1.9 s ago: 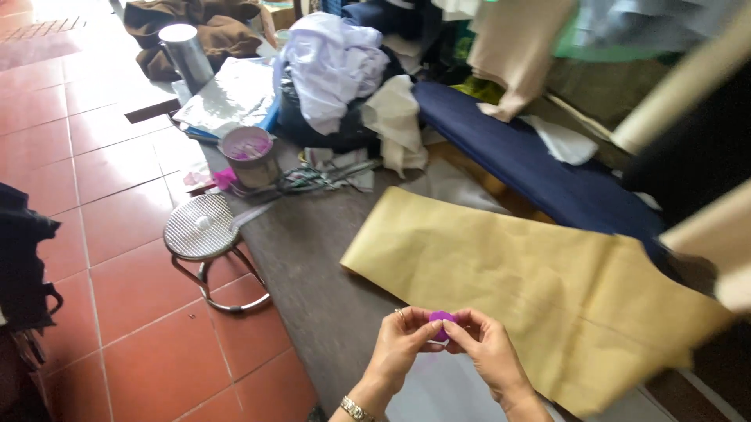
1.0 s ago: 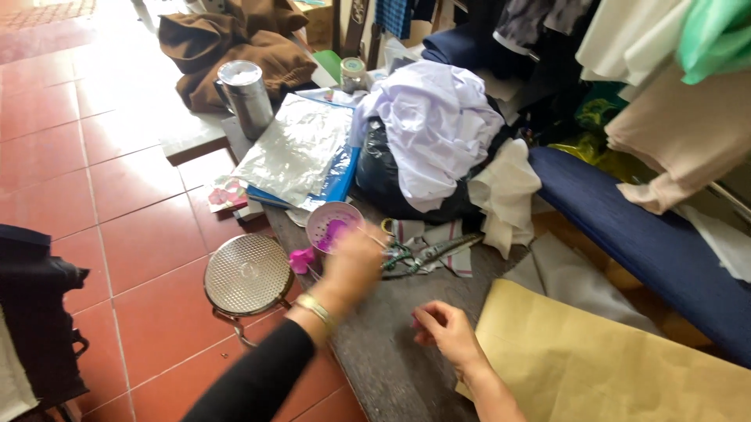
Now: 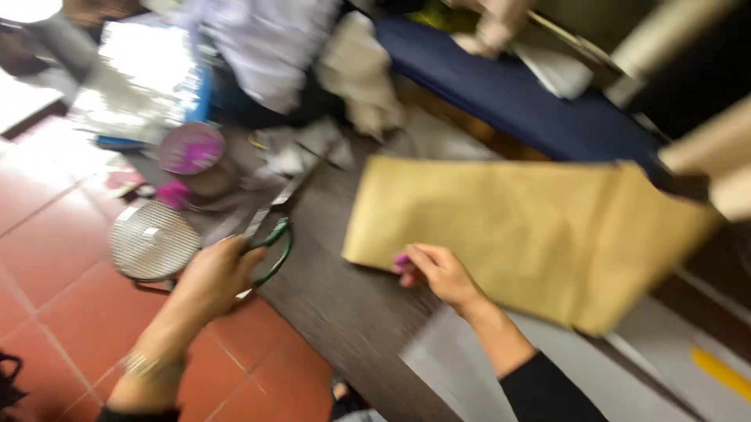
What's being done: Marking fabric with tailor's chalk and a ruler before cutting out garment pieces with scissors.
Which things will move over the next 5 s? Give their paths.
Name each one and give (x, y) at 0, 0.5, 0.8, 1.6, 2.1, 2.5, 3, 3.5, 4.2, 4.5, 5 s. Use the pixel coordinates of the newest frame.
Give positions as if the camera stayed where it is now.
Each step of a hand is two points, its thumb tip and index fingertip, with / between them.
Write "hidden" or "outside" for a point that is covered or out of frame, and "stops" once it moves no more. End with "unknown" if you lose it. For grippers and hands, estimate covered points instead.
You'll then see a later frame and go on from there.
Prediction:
green-handled tailor's scissors: (275, 211) outside outside outside outside outside outside outside outside outside outside
left hand: (272, 256)/(258, 269) outside outside outside outside outside outside outside outside outside outside
right hand: (406, 249)/(395, 260) outside outside outside outside outside outside outside outside outside outside

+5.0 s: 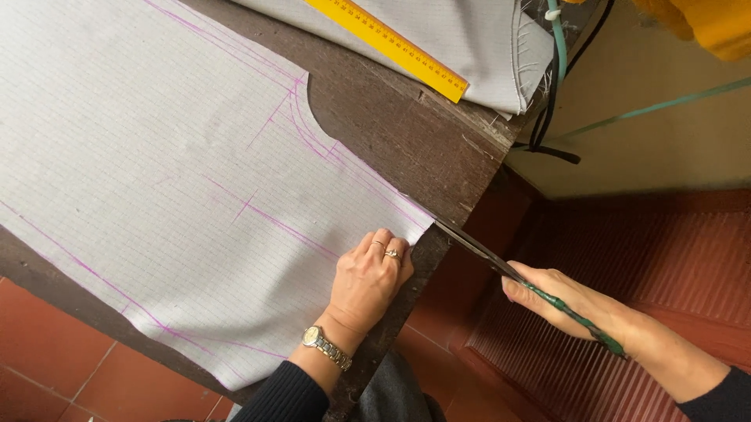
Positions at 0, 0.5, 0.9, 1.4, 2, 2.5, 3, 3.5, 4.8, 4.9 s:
green-handled tailor's scissors: (509, 271) (507, 271) (504, 271) (480, 259) (472, 256) (472, 257) (441, 234) (437, 230) (425, 200) (423, 200)
left hand: (407, 243)/(396, 255) (403, 245)/(393, 260) (404, 246)/(394, 259) (401, 248)/(393, 263) (399, 248)/(392, 264) (399, 250)/(391, 268) stops
right hand: (502, 287)/(519, 308) (500, 285)/(525, 305) (496, 285)/(530, 303) (480, 274)/(489, 295) (468, 270)/(492, 289) (471, 268)/(479, 293) (436, 249)/(453, 273) (433, 246)/(457, 268) (420, 216)/(441, 225) (418, 216)/(450, 228)

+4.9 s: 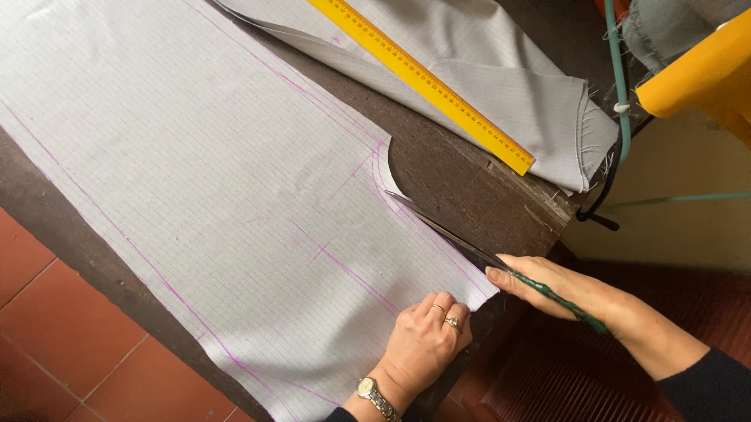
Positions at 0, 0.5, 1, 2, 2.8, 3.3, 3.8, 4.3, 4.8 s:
green-handled tailor's scissors: (490, 258) (486, 268) (478, 278) (457, 283) (430, 282) (408, 280) (387, 268) (372, 259) (367, 256)
left hand: (461, 306)/(456, 322) (427, 286)/(423, 288) (351, 203)/(372, 176) (357, 191)/(379, 166) (354, 192)/(376, 166) (345, 197)/(369, 166) (342, 193)/(365, 159) stops
right hand: (487, 274)/(514, 289) (479, 281)/(513, 298) (470, 293)/(501, 315) (447, 293)/(458, 319) (418, 291)/(429, 320) (396, 290)/(400, 321) (371, 278)/(380, 316) (356, 265)/(358, 303) (351, 261)/(349, 300)

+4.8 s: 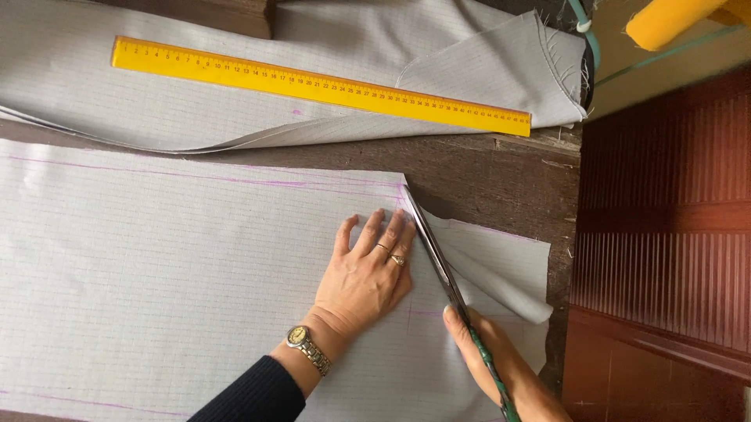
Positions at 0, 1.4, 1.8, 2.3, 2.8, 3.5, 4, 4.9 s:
green-handled tailor's scissors: (455, 295) (500, 194) (505, 195) (510, 190) (479, 188) (450, 186) (448, 186) (422, 185)
left hand: (407, 265)/(413, 221) (368, 292)/(355, 254) stops
right hand: (448, 311)/(466, 342) (509, 212)/(538, 213) (510, 213)/(536, 213) (522, 208)/(509, 192) (493, 207)/(487, 192) (453, 204)/(490, 196) (456, 201)/(489, 198) (437, 208)/(438, 185)

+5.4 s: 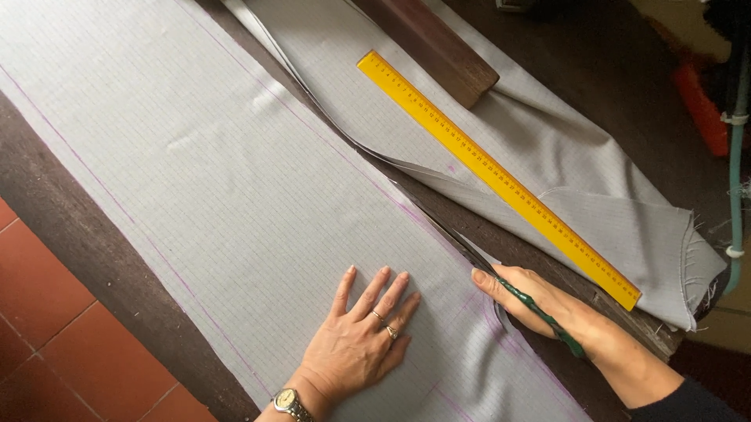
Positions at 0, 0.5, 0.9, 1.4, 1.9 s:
green-handled tailor's scissors: (483, 265) (471, 258) (485, 258) (583, 314) (587, 302)
thin grey fabric strip: hidden hidden hidden (415, 189) (546, 160)
left hand: (408, 339)/(419, 296) (408, 338)/(419, 297) (409, 339)/(420, 296) (476, 265)/(487, 242) (536, 123)/(531, 108)
right hand: (470, 274)/(510, 298) (460, 267)/(484, 294) (474, 270)/(507, 289) (572, 351)/(602, 322) (584, 324)/(605, 289)

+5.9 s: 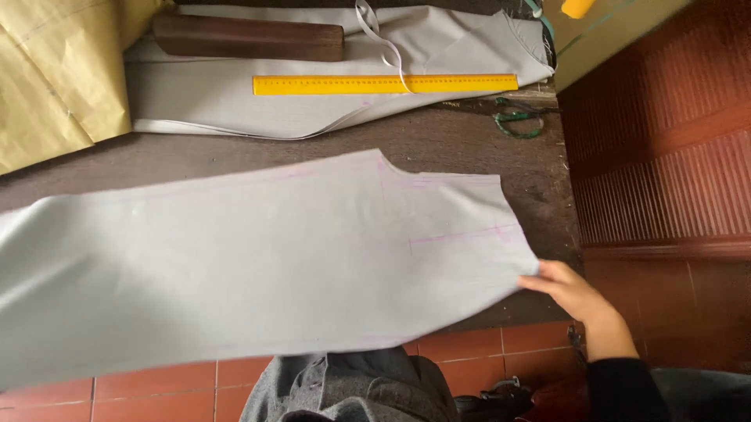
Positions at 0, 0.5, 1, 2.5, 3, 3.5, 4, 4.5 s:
purple tailor's chalk: hidden hidden hidden outside outside outside (313, 163) (481, 170)
chalk-marked grey trouser panel: (235, 264) (198, 256) (214, 225) (209, 236) stops
yellow ruler: (386, 84) (386, 84) (386, 84) hidden hidden (237, 127) (353, 160) (455, 193)
right hand: (517, 281)/(512, 269) (513, 205)/(519, 164) (411, 185)/(414, 162) unknown

